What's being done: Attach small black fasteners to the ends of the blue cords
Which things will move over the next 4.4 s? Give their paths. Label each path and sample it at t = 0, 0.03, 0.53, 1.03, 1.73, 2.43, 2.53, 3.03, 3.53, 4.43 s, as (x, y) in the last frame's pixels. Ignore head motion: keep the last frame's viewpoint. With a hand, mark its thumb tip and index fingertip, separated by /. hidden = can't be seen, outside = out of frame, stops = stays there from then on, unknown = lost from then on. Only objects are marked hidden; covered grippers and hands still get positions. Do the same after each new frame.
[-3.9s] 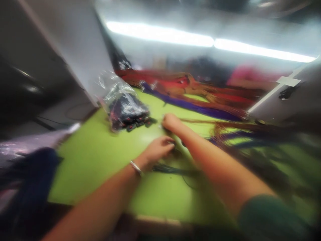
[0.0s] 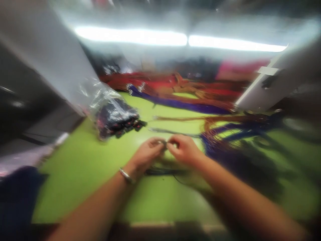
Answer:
small black connector: (165, 144) (164, 143) (162, 143) (161, 143) (161, 143) (165, 146) (165, 146) (166, 147) (166, 146) (227, 129)
thin dark blue cord: (177, 178) (175, 176) (171, 169) (171, 171) (174, 172) (176, 177) (176, 177) (176, 178) (176, 178) (210, 172)
left hand: (166, 145)/(165, 141) (165, 144)/(164, 140) (164, 142)/(163, 140) (163, 142)/(163, 140) (162, 143)/(162, 137) (166, 147)/(164, 142) (166, 147)/(165, 142) (166, 147)/(165, 143) (166, 147)/(165, 143) (173, 153)/(174, 148)
right hand: (170, 142)/(169, 145) (170, 139)/(168, 141) (161, 119)/(159, 120) (156, 119)/(154, 117) (170, 141)/(169, 144) (170, 143)/(169, 147) (169, 143)/(167, 148) (171, 146)/(170, 150) (172, 145)/(170, 149) (227, 137)/(221, 135)

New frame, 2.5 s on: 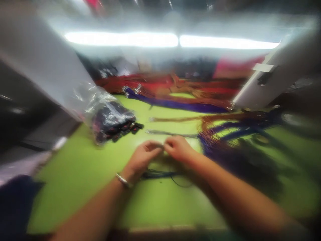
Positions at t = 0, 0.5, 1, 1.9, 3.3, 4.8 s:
small black connector: (162, 149) (162, 150) (163, 149) (223, 129) hidden hidden
thin dark blue cord: (173, 180) (173, 181) (174, 181) (207, 174) hidden hidden
thin dark blue cord: hidden hidden hidden hidden (155, 153) (167, 148)
left hand: (163, 150)/(162, 145) (163, 150)/(162, 146) (162, 150)/(162, 146) (169, 155)/(171, 150) (136, 135)/(139, 127) (157, 150)/(159, 138)
right hand: (166, 145)/(165, 150) (168, 149)/(167, 153) (169, 147)/(167, 151) (223, 137)/(217, 135) (158, 155)/(155, 159) (169, 148)/(167, 151)

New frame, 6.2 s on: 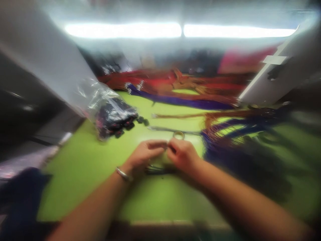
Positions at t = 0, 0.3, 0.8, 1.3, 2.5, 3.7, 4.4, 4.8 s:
small black connector: (165, 146) (165, 146) (157, 143) (154, 139) (159, 140) (162, 142) stops
thin dark blue cord: (168, 147) (168, 147) (171, 148) (174, 151) hidden hidden hidden hidden
left hand: (164, 149)/(167, 141) (165, 151)/(168, 142) (158, 146)/(160, 140) (157, 142)/(158, 136) (160, 144)/(160, 137) (162, 147)/(164, 139) (164, 147)/(165, 140) (165, 145)/(165, 139)

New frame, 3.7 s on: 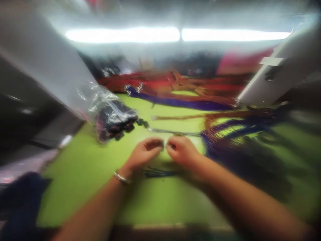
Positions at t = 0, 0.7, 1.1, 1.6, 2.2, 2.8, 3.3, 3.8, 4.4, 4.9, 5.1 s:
small black connector: (162, 144) (163, 145) (164, 145) (156, 141) (157, 141) (157, 141) (156, 142) (154, 139) (156, 138) (158, 139) (160, 141)
left hand: (162, 149)/(163, 141) (164, 149)/(165, 141) (165, 147)/(165, 141) (159, 143)/(159, 137) (159, 143)/(159, 137) (160, 143)/(160, 137) (159, 142)/(158, 134) (158, 141)/(157, 133) (158, 142)/(158, 134) (159, 144)/(161, 135) (160, 145)/(162, 136)
right hand: (168, 146)/(169, 151) (169, 147)/(171, 152) (169, 146)/(169, 149) (176, 118)/(177, 117) (184, 116)/(183, 117) (172, 122)/(169, 123) (169, 132)/(170, 137) (168, 136)/(168, 139) (168, 133)/(166, 133) (172, 140)/(168, 144) (170, 140)/(168, 144)

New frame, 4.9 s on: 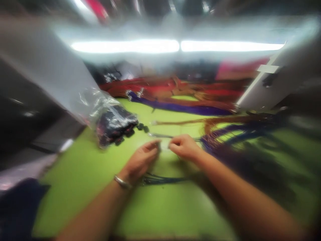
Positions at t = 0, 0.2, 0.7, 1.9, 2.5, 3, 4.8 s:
small black connector: (159, 145) (160, 147) (162, 148) (163, 150) (164, 150) (220, 135) hidden
left hand: (159, 149)/(161, 141) (160, 150)/(162, 142) (163, 153)/(164, 144) (164, 153)/(166, 146) (165, 154)/(166, 146) (170, 163)/(172, 148) (175, 147)/(176, 146)
right hand: (172, 145)/(168, 149) (170, 145)/(169, 150) (171, 149)/(173, 154) (169, 149)/(169, 152) (168, 149)/(168, 153) (219, 144)/(214, 142) (219, 173)/(211, 171)

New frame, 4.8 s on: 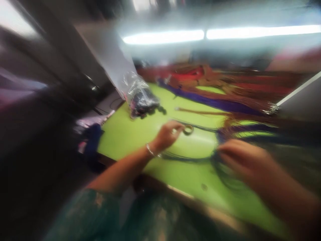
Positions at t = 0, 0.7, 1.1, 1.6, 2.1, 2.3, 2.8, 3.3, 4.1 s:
small black connector: hidden hidden hidden (162, 110) (169, 113) (169, 122) (168, 121) (171, 124) (178, 128)
thin dark blue cord: hidden hidden hidden hidden hidden hidden (171, 152) (183, 138) (183, 133)
left hand: (181, 129)/(183, 129) (149, 105)/(145, 98) (152, 110)/(150, 105) (164, 119)/(164, 117) (168, 112)/(170, 110) (169, 121)/(172, 118) (169, 120)/(170, 117) (172, 124)/(174, 120) (177, 128)/(180, 126)
right hand: (210, 157)/(205, 154) (175, 152)/(176, 155) (173, 156)/(174, 157) (171, 156)/(172, 157) (171, 154)/(172, 156) (174, 155)/(173, 155) (174, 153)/(173, 155) (186, 136)/(185, 138) (184, 134)/(183, 137)

